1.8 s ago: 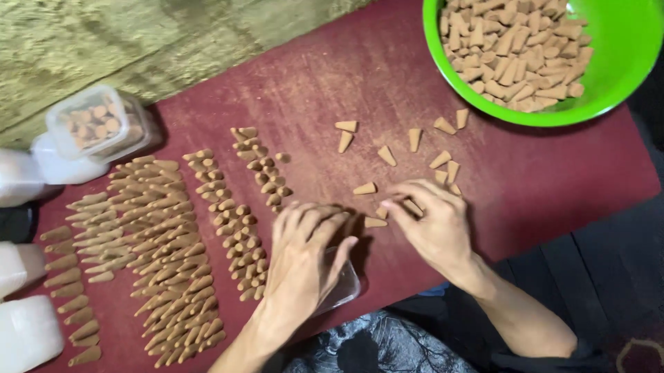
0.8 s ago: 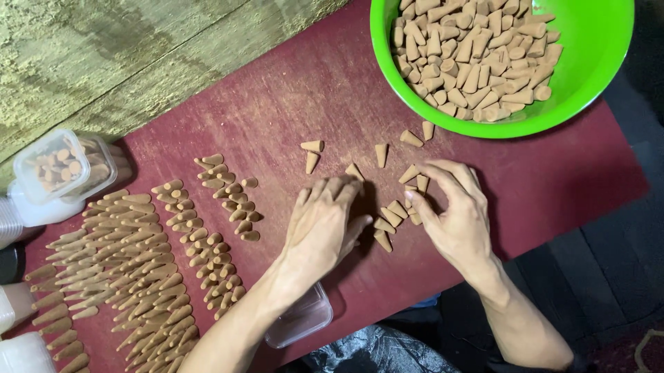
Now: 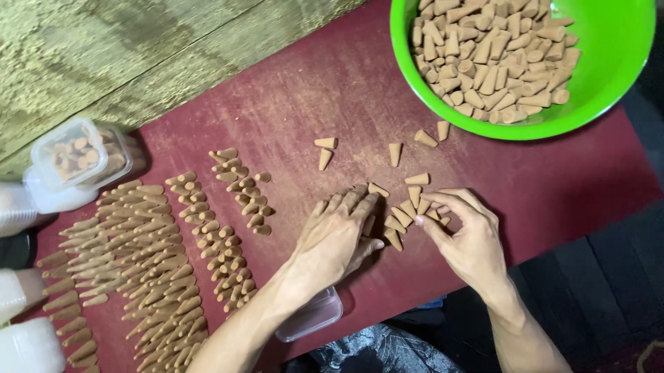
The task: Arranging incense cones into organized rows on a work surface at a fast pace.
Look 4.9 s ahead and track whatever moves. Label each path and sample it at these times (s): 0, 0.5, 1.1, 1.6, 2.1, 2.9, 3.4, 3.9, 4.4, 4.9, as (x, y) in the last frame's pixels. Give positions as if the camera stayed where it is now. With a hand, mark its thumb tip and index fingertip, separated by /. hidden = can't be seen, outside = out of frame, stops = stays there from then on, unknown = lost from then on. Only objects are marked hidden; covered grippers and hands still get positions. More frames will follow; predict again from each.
tan incense cone: (264, 177) (264, 177) (264, 177) (264, 177) (264, 177) (264, 177) (247, 184) (224, 212) hidden hidden
tan incense cone: (423, 206) (384, 205) (330, 202) (265, 228) (258, 231) (259, 228) (259, 228) hidden hidden hidden
left hand: (379, 248)/(374, 196) (369, 231)/(371, 190) (328, 214)/(332, 198) (266, 261)/(258, 233) (272, 258)/(258, 236) (226, 304)/(211, 282) (180, 329)/(168, 328) (197, 352)/(194, 353) (204, 338)/(204, 336) (289, 254)/(284, 244)
right hand: (417, 218)/(423, 197) (383, 210)/(391, 191) (329, 210)/(329, 192) (260, 234)/(253, 225) (256, 233)/(250, 228) (256, 193)/(248, 178) (211, 200)/(213, 194) (193, 234)/(192, 223) (227, 212)/(218, 202) (345, 215)/(342, 206)

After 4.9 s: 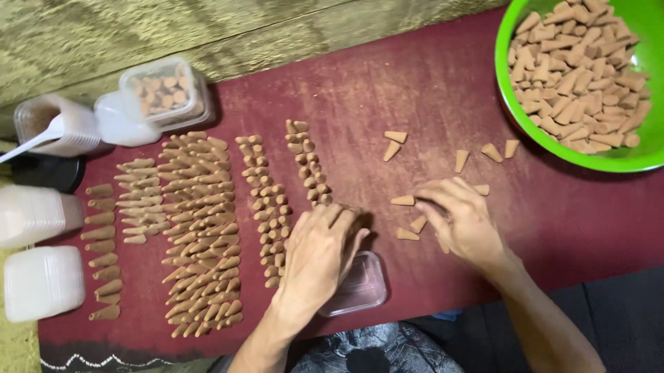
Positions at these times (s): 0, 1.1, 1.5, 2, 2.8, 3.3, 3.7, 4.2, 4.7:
tan incense cone: (403, 200) (295, 213) (245, 159) (266, 149) (264, 146) (268, 150) hidden hidden hidden
left hand: (361, 228)/(355, 219) (291, 225)/(292, 215) (241, 169)/(236, 161) (266, 159)/(263, 155) (265, 155)/(261, 151) (266, 162)/(258, 152) (261, 155)/(248, 145) (386, 158)/(384, 159) (395, 166)/(397, 162)
right hand: (417, 204)/(414, 195) (328, 188)/(319, 177) (255, 139)/(250, 133) (268, 140)/(262, 135) (265, 140)/(259, 136) (269, 140)/(256, 131) (282, 134)/(271, 121) (398, 138)/(391, 125) (405, 139)/(393, 126)

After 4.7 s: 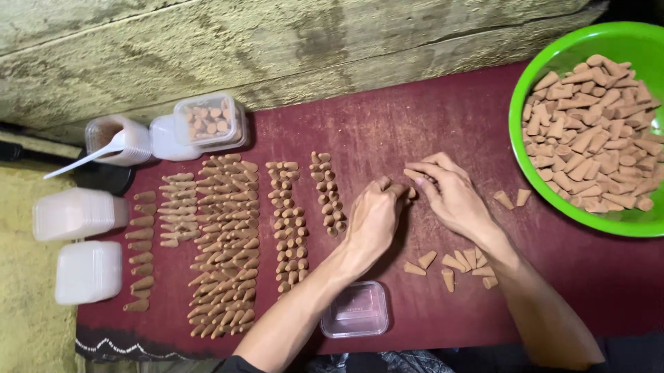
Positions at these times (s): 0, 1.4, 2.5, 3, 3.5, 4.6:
tan incense cone: (413, 174) (292, 185) hidden hidden hidden hidden
tan incense cone: (410, 193) (288, 190) hidden hidden hidden hidden
tan incense cone: (414, 268) hidden hidden (415, 270) (412, 271) (253, 262)
tan incense cone: (448, 279) (448, 279) (448, 279) (448, 279) (449, 280) (301, 204)
left hand: (407, 206)/(409, 202) (282, 210)/(286, 205) (301, 214)/(292, 200) (413, 278)/(415, 254) (399, 279)/(402, 273) (232, 268)/(225, 258)
right hand: (419, 181)/(409, 168) (289, 187)/(289, 182) (325, 199)/(322, 192) (457, 278)/(463, 270) (451, 285)/(458, 279) (291, 210)/(287, 211)

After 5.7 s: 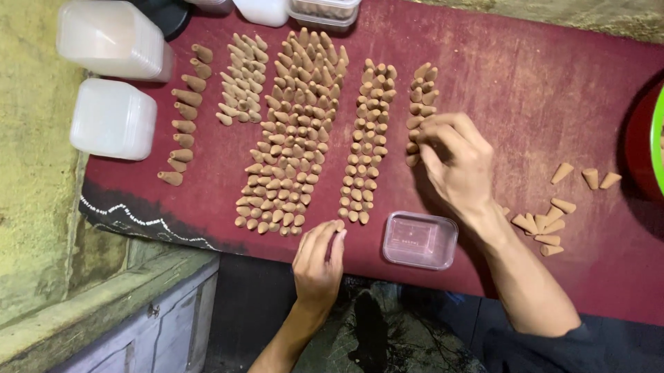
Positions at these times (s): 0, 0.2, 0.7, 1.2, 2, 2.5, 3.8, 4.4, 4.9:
tan incense cone: (552, 250) (552, 250) (552, 250) (552, 250) (552, 250) (562, 254) (348, 249) (360, 231) (357, 228)
tan incense cone: (522, 222) (522, 222) (522, 222) (522, 222) (522, 222) (535, 235) (326, 248) (348, 232) (345, 228)
left hand: (341, 231)/(339, 224) (341, 232)/(340, 224) (350, 234)/(339, 221) (385, 253)/(376, 255) (561, 241)/(571, 221) (560, 238)/(565, 231) (326, 254)/(322, 248) (350, 239)/(345, 234) (347, 234)/(343, 232)
right hand: (418, 140)/(422, 135) (447, 173)/(451, 168) (460, 203)/(467, 205) (497, 219)/(504, 223) (582, 256)/(599, 248) (579, 254)/(589, 248) (346, 256)/(351, 247) (362, 236)/(363, 229) (361, 233)/(362, 227)

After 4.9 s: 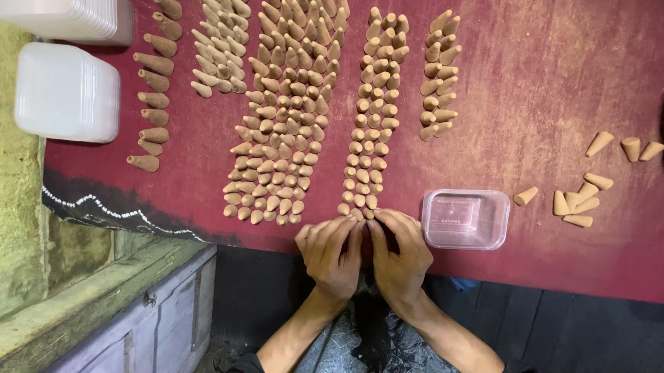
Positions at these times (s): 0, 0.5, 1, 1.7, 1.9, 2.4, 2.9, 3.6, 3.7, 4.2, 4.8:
tan incense cone: (599, 143) (599, 143) (599, 143) (599, 143) (599, 143) (599, 143) (599, 143) (611, 142) (614, 143) (561, 134) outside
tan incense cone: (599, 181) (599, 181) (599, 181) (599, 181) (599, 181) (599, 181) (599, 181) (612, 176) (618, 178) (575, 187) outside
tan incense cone: (368, 213) (368, 214) (374, 223) (379, 227) (383, 225) (397, 233) hidden hidden hidden hidden hidden
tan incense cone: (356, 214) (356, 215) (363, 227) (369, 234) (374, 231) (384, 234) hidden hidden hidden hidden hidden
left hand: (358, 222)/(354, 221) (359, 222)/(353, 221) (366, 232)/(359, 233) (371, 236)/(366, 240) (373, 234)/(370, 239) (388, 260)/(380, 263) outside (613, 154)/(623, 155) (615, 153)/(623, 154) (604, 143)/(597, 121) outside
right hand: (374, 220)/(374, 213) (374, 221)/(376, 215) (378, 232)/(385, 222) (379, 230)/(385, 224) (383, 227)/(388, 222) (408, 272)/(411, 266) (646, 225)/(658, 221) (663, 184)/(657, 169) outside (606, 192)/(617, 183) outside

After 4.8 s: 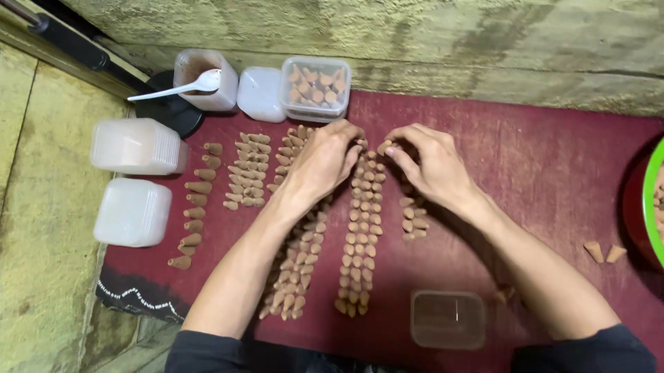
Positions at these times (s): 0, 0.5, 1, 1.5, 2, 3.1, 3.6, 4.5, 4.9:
tan incense cone: (593, 251) (593, 251) (593, 251) (593, 251) (593, 251) (506, 214) (381, 129) (366, 137) hidden
tan incense cone: (615, 254) (615, 254) (615, 254) (615, 254) (615, 254) (584, 245) (419, 150) (381, 147) (380, 149)
tan incense cone: (385, 147) (373, 144) (372, 143) (383, 157) hidden hidden hidden hidden hidden
left hand: (357, 152)/(363, 144) (349, 149)/(361, 145) (347, 148)/(361, 145) (352, 166)/(375, 144) (559, 250)/(563, 243) (507, 224)/(508, 216) (379, 135)/(388, 122) (364, 143)/(368, 142) (361, 140)/(366, 139)
right hand: (389, 149)/(386, 139) (377, 144)/(373, 143) (376, 145)/(373, 142) (414, 152)/(403, 139) (607, 274)/(627, 269) (593, 252)/(601, 244) (427, 153)/(421, 143) (384, 151)/(382, 143) (387, 147)/(384, 142)

